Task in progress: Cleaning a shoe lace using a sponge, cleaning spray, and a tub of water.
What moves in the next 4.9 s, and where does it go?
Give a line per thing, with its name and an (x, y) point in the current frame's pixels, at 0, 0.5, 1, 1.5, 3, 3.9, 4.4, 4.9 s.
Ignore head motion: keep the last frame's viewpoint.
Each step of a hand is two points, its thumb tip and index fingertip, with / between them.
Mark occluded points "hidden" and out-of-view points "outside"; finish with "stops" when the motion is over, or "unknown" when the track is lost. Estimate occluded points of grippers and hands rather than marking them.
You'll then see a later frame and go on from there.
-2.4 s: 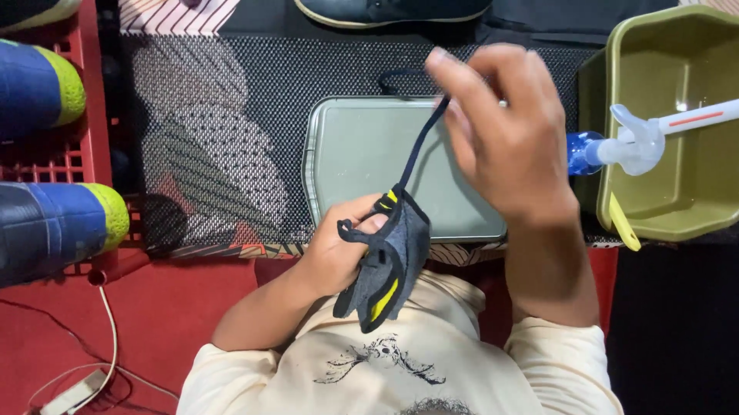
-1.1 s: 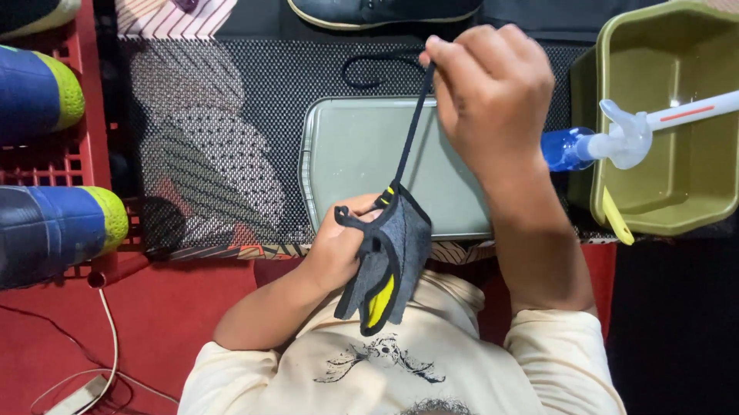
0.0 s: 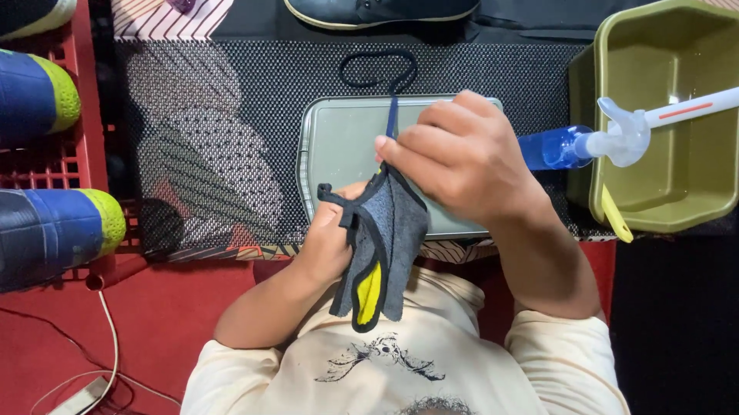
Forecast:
navy shoelace: (394, 106) (422, 102) (438, 94) (431, 97) (462, 83) (461, 89) (388, 88) (414, 69)
gray and yellow microfiber cloth: (381, 248) (382, 254) (392, 279) (388, 269) (379, 296) (375, 293) (375, 264) (371, 276)
left hand: (378, 211)/(384, 216) (379, 201)/(393, 222) (396, 229)/(408, 245) (396, 220)/(394, 239) (381, 254)/(389, 274) (382, 247)/(394, 262) (380, 218)/(388, 233) (373, 234)/(397, 241)
right hand: (381, 138)/(393, 145) (396, 167)/(378, 146) (450, 81)/(430, 50) (402, 143)/(403, 149) (480, 36)/(466, 26) (482, 44)/(467, 43) (388, 184)/(378, 176) (467, 19)/(468, 25)

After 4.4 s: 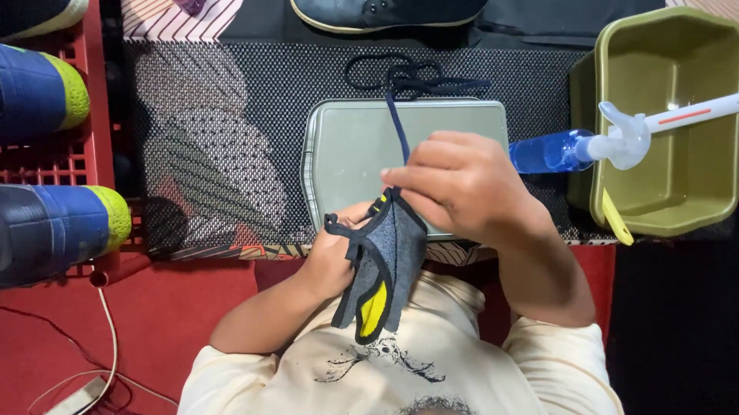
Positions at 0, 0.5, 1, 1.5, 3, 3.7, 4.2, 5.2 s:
navy shoelace: (395, 92) (419, 75) (402, 71) stops
gray and yellow microfiber cloth: (380, 265) (375, 277) (372, 275) (396, 214) (296, 209) (241, 227) (251, 190) (262, 201)
gray-green plastic tub: (393, 161) (393, 161) (393, 161) (393, 161) (415, 175) (425, 223) (413, 179) (409, 162)
left hand: (385, 220)/(393, 234) (378, 235)/(401, 243) (376, 232)/(396, 240) (386, 203)/(401, 194) (270, 181)/(290, 162) (209, 214)/(231, 195) (232, 177)/(253, 181) (228, 168)/(266, 170)
right hand: (394, 185)/(384, 178) (473, 27)/(474, 33) (431, 65)/(427, 11) (514, 147)/(505, 140) (470, 200)/(508, 155) (568, 301)/(552, 216) (552, 284)/(528, 237) (461, 157)/(484, 170)

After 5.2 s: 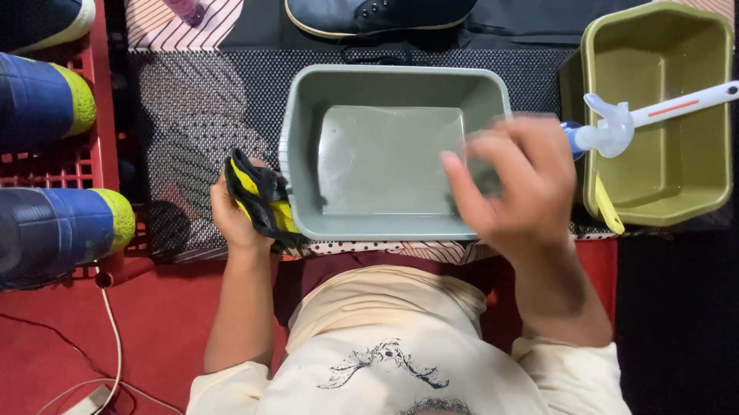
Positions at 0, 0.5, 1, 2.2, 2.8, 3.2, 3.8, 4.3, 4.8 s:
gray and yellow microfiber cloth: (261, 202) (257, 204) (253, 203) (200, 199) (288, 245) (363, 219) (179, 201) (183, 127) (246, 146)
blue unlaced shoe: (380, 14) (372, 13) (422, 8) (389, 161) stops
left hand: (228, 170)/(265, 171) (230, 179)/(255, 179) (233, 179)/(258, 187) (115, 226)/(157, 145) (271, 234)/(301, 156) (296, 220)/(355, 164) (165, 238)/(132, 197) (223, 190)/(228, 156) (261, 201)/(259, 166)
right hand: (450, 150)/(473, 162) outside outside (425, 215)/(430, 180) (384, 283)/(382, 201) (417, 223)/(415, 207) (456, 243)/(463, 186) (502, 225)/(507, 193) (485, 220)/(492, 202)

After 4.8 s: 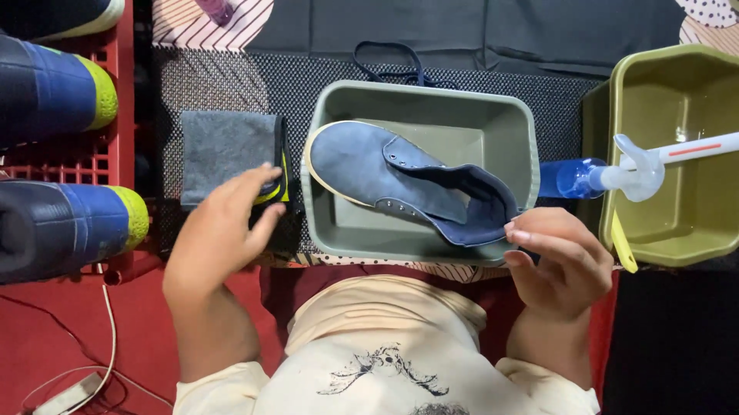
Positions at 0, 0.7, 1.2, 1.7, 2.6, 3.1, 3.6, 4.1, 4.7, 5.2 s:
navy shoelace: (395, 67) (413, 67) (432, 52) (450, 26) (446, 62) (424, 103) (401, 158) (416, 213) (412, 212) (317, 305)
left hand: (278, 209)/(278, 173) (366, 75)/(373, 77) (424, 10)/outside outside outside (381, 41)/(378, 51) (212, 28)/(221, 38) (209, 42)/(213, 48) (201, 43)/(208, 46) (169, 89)/(171, 90)
right hand: (509, 253)/(518, 235) (521, 260)/(513, 246) (492, 222)/(506, 193) (472, 65)/(464, 66) (486, 54)/(497, 72) (461, 120)/(483, 131) (564, 253)/(576, 254) outside/(654, 379) (705, 320)/(700, 318) outside

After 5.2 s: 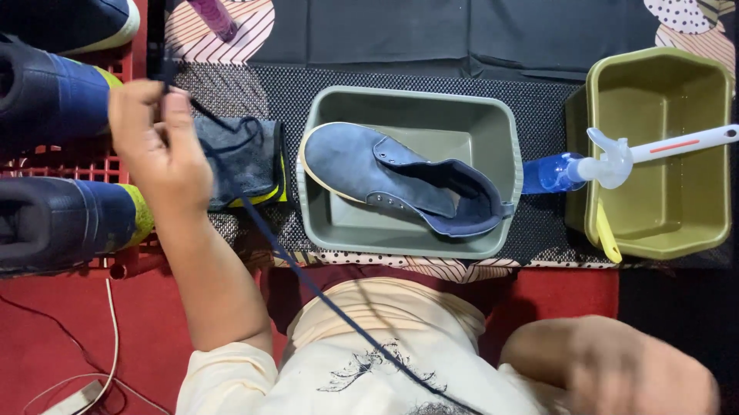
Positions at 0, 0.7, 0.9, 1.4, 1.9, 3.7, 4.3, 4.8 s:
navy shoelace: (294, 265) (273, 207) (273, 207) (272, 207) (269, 207) (447, 239) (444, 287) (385, 285)
left hand: (177, 99)/(179, 100) (384, 213)/(388, 204) (396, 222)/(395, 214) (391, 224)/(397, 219) (399, 239)/(401, 231) (186, 212)/(205, 223) (176, 248)/(164, 243) (146, 328)/(159, 322)
right hand: (529, 406)/(488, 407) (409, 231)/(418, 220) (410, 222)/(442, 200) (400, 223)/(432, 190) (384, 238)/(416, 224) unknown

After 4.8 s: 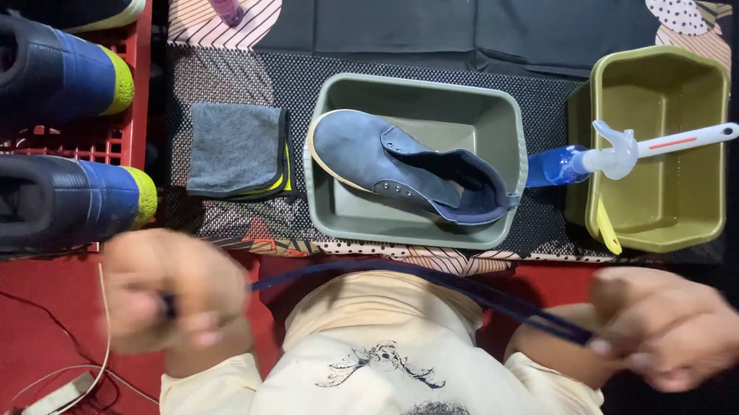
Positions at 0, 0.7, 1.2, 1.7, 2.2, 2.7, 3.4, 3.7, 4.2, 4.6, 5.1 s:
navy shoelace: (393, 267) (407, 215) (404, 218) (448, 225) (403, 206) (363, 206) (282, 223) (267, 215) (267, 215) (264, 217) (272, 65)
left hand: (155, 299)/(168, 295) (392, 221)/(402, 220) (396, 229)/(403, 227) (394, 234)/(401, 248) (369, 227)/(380, 248) (358, 221)/(376, 241) (267, 220)/(266, 215) (243, 221)/(245, 207) (229, 216)/(238, 200) (232, 218)/(237, 208) (236, 64)/(249, 53)
right hand: (654, 378)/(634, 359) (419, 213)/(413, 214) (406, 221)/(403, 218) (518, 213)/(496, 209) (495, 224)/(487, 221) (367, 247)/(361, 263) (413, 266)/(410, 265) (424, 265)/(425, 262) (458, 256)/(464, 247) (488, 247)/(493, 240) (432, 221)/(441, 208)

